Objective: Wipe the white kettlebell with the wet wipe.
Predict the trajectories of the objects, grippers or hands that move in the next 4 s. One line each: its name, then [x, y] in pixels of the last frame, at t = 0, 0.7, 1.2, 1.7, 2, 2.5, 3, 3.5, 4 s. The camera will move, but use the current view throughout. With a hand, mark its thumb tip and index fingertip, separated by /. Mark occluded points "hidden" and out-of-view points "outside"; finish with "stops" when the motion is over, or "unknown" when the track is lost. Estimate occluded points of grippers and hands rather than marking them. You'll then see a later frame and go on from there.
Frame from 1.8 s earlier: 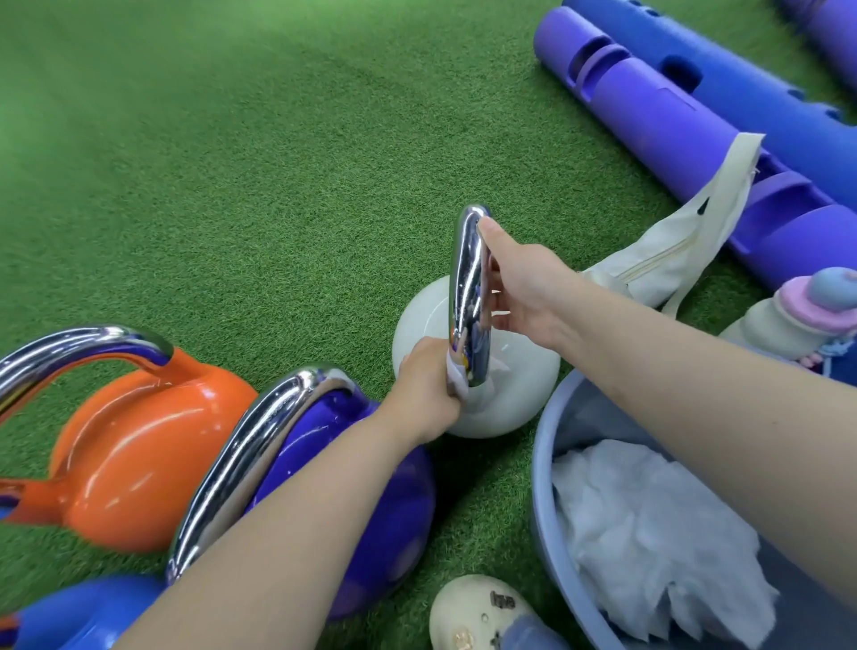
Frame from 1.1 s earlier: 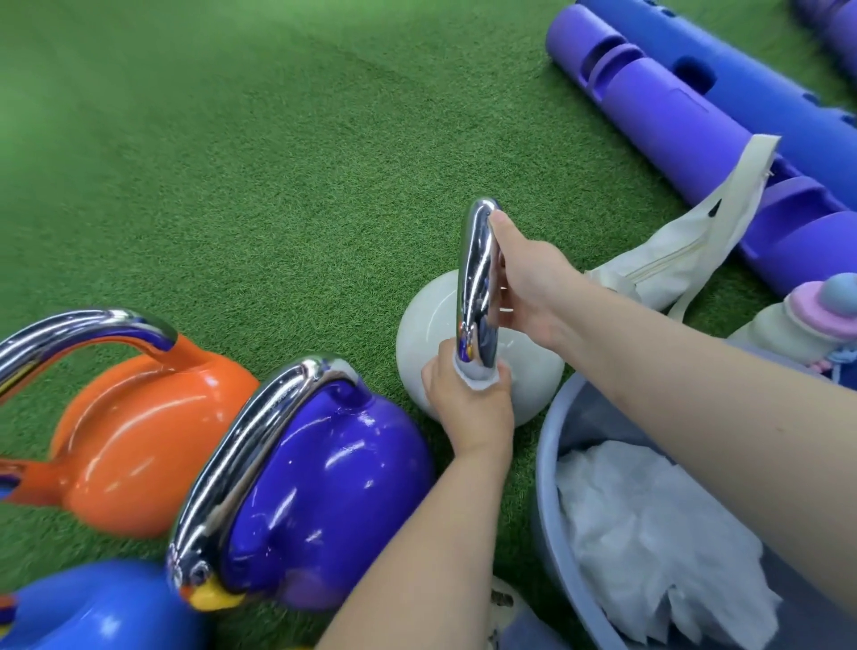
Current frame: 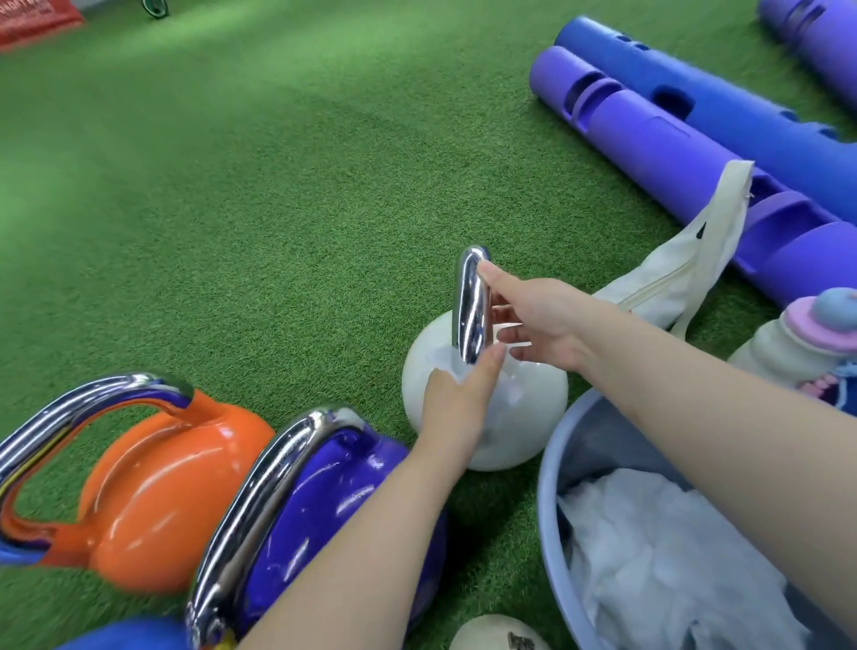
white wet wipe: [459, 371] [468, 317] [472, 296] [477, 274] [501, 294] [508, 285] [549, 272] [458, 318] [464, 308]
white kettlebell with chrome handle: [485, 381] [483, 385] [486, 383] [489, 382] [506, 383] [509, 379] [503, 373] [493, 376] [483, 381]
left hand: [512, 333]/[506, 345] [491, 212]/[509, 287] [475, 281]/[482, 322] [495, 266]/[503, 281] [490, 270]/[506, 279] [497, 262]/[511, 289] [419, 295]/[429, 288] [383, 361]/[436, 327] [352, 351]/[389, 292]
right hand: [474, 264]/[479, 309] [481, 289]/[481, 290] [468, 295]/[480, 299] [452, 343]/[485, 273] [514, 339]/[501, 261] [493, 322]/[490, 333] [534, 270]/[529, 265] [427, 305]/[455, 321] [455, 282]/[464, 297]

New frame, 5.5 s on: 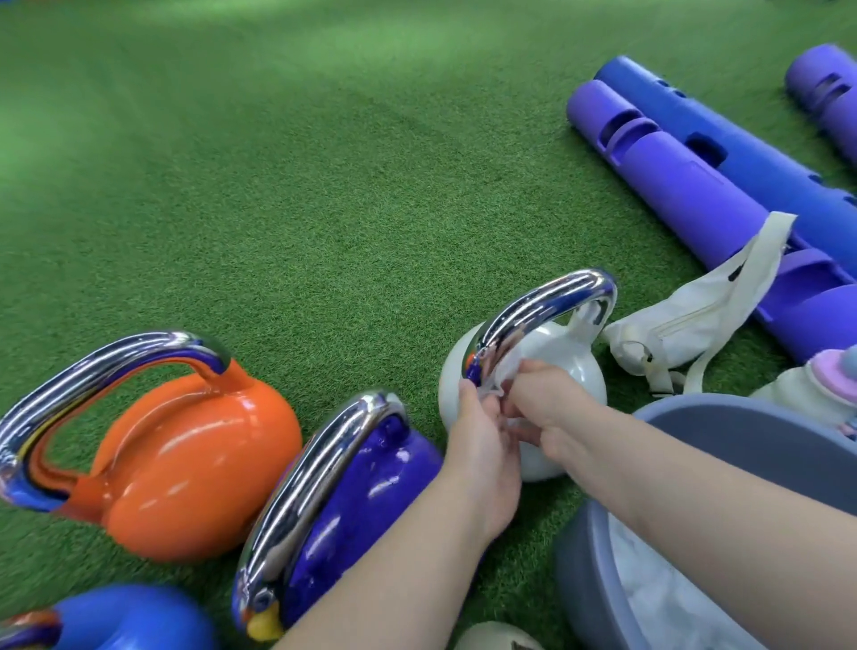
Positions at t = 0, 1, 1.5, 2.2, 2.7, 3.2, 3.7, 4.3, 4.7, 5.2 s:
white wet wipe: [493, 394] [463, 401] [476, 387] [509, 425] [510, 443] [501, 447] [508, 451] [520, 450] [516, 377] [499, 451]
white kettlebell with chrome handle: [525, 381] [528, 381] [540, 381] [525, 401] [524, 403] [527, 402] [529, 403] [537, 402] [534, 404] [528, 403]
left hand: [471, 375]/[531, 376] [517, 427]/[464, 392] [512, 391]/[502, 371] [550, 424]/[526, 432] [549, 438]/[535, 426] [526, 466]/[520, 439] [547, 457]/[508, 429] [537, 427]/[527, 431] [520, 329]/[550, 365] [517, 454]/[503, 417]
right hand: [501, 394]/[482, 377] [498, 395]/[498, 390] [498, 388]/[481, 353] [537, 376]/[539, 371] [543, 365]/[534, 360] [534, 377]/[532, 369] [530, 367]/[522, 360] [528, 357]/[517, 368] [555, 331]/[541, 350] [541, 330]/[527, 353]

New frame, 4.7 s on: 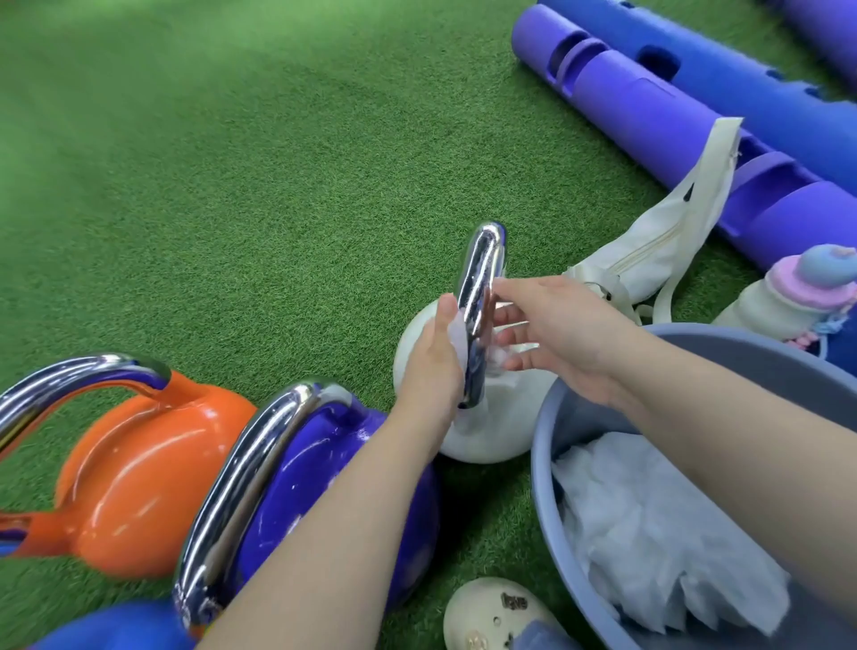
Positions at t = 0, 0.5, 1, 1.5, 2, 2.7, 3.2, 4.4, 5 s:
white wet wipe: [458, 340] [456, 417] [491, 451] [476, 398] [480, 376] [490, 276] [500, 273] [490, 275] [500, 254]
left hand: [453, 291]/[491, 322] [474, 417]/[457, 382] [463, 427]/[434, 408] [492, 396]/[481, 369] [490, 358]/[487, 351] [502, 268]/[499, 292] [510, 262]/[507, 275] [547, 311]/[532, 334] [493, 251]/[491, 263]
right hand: [483, 287]/[468, 310] [468, 289]/[455, 315] [471, 288]/[454, 314] [470, 286]/[459, 314] [473, 289]/[465, 319] [516, 318]/[470, 308] [547, 262]/[521, 223] [596, 257]/[558, 265] [504, 271]/[497, 240]

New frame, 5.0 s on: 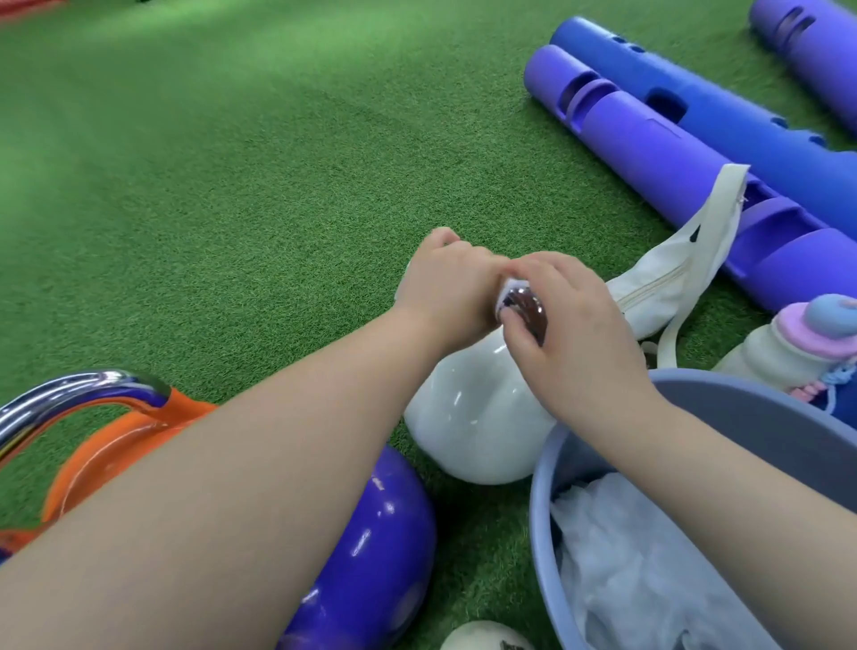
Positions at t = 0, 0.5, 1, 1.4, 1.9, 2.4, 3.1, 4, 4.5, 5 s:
white wet wipe: [506, 291] [444, 267] [432, 288] [414, 291] [393, 298] [405, 334] [441, 376] [449, 396] [454, 407] [456, 420]
white kettlebell with chrome handle: [483, 386] [479, 356] [479, 357] [469, 356] [460, 356] [466, 355] [469, 357] [472, 369] stops
left hand: [499, 287]/[496, 299] [416, 268]/[427, 271] [448, 339]/[439, 261] [387, 331]/[406, 289] [338, 319]/[356, 298] [351, 333]/[370, 294] [348, 332]/[365, 300] [442, 423]/[440, 395] [499, 464]/[499, 414] [488, 456]/[481, 402]
right hand: [509, 310]/[503, 277] [474, 317]/[458, 317] [427, 340]/[424, 340] [413, 275]/[399, 300] [392, 266]/[401, 281] [375, 323]/[406, 324] [401, 373]/[418, 333] [435, 417]/[423, 350] [443, 417]/[435, 350] [468, 434]/[453, 377]

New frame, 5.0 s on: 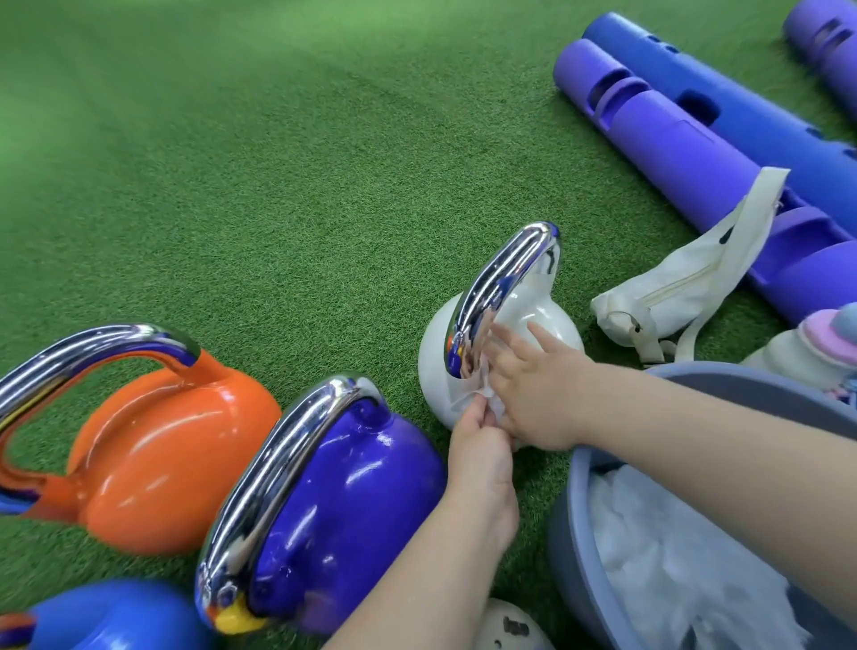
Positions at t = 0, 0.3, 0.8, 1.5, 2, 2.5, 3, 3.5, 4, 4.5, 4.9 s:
white wet wipe: [482, 399] [469, 392] [469, 388] [473, 331] [511, 276] [478, 266] [445, 256] [524, 302] [560, 344] [544, 381] [564, 328]
white kettlebell with chrome handle: [502, 350] [504, 350] [504, 350] [507, 351] [507, 356] [478, 360] [478, 367] [472, 361] [462, 343] stops
left hand: [513, 436]/[507, 384] [482, 446]/[485, 374] [470, 395]/[478, 360] [490, 328]/[473, 307] [513, 283]/[492, 275] [454, 271]/[471, 255] [524, 273]/[552, 252] [523, 330]/[520, 288] [550, 365]/[546, 325] [526, 415]/[524, 378] [575, 387]/[598, 350]
right hand: [495, 414]/[480, 358] [504, 419]/[469, 366] [517, 419]/[451, 380] [509, 353]/[471, 350] [530, 345]/[505, 318] [584, 272]/[559, 252] [569, 280]/[546, 270] [540, 249]/[515, 271] [564, 347]/[576, 341] [563, 377]/[559, 372] [554, 309]/[604, 332]

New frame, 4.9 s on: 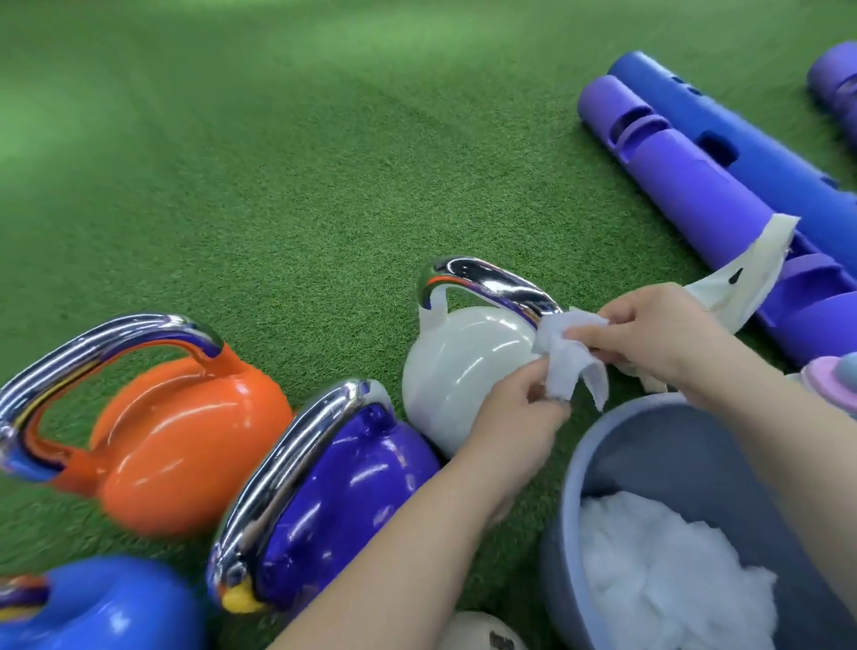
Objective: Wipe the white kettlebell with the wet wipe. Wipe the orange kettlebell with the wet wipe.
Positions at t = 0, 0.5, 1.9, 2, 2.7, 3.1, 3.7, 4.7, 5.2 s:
white wet wipe: [572, 352] [172, 336] [15, 409] [35, 410] [12, 448] [77, 475] [99, 477] [81, 373] [30, 412]
left hand: [578, 409]/[603, 377] [130, 359]/[120, 304] outside outside [9, 420]/outside [76, 480]/[59, 477] [112, 500]/[82, 485] [67, 354]/[81, 338] outside
right hand: [564, 334]/[609, 360] [176, 340]/[208, 349] [96, 396]/[84, 415] [115, 395]/[105, 398] [14, 415]/[15, 448] [78, 471]/[56, 475] [131, 464]/[88, 439] [88, 406]/[77, 412] [69, 431]/[53, 406]

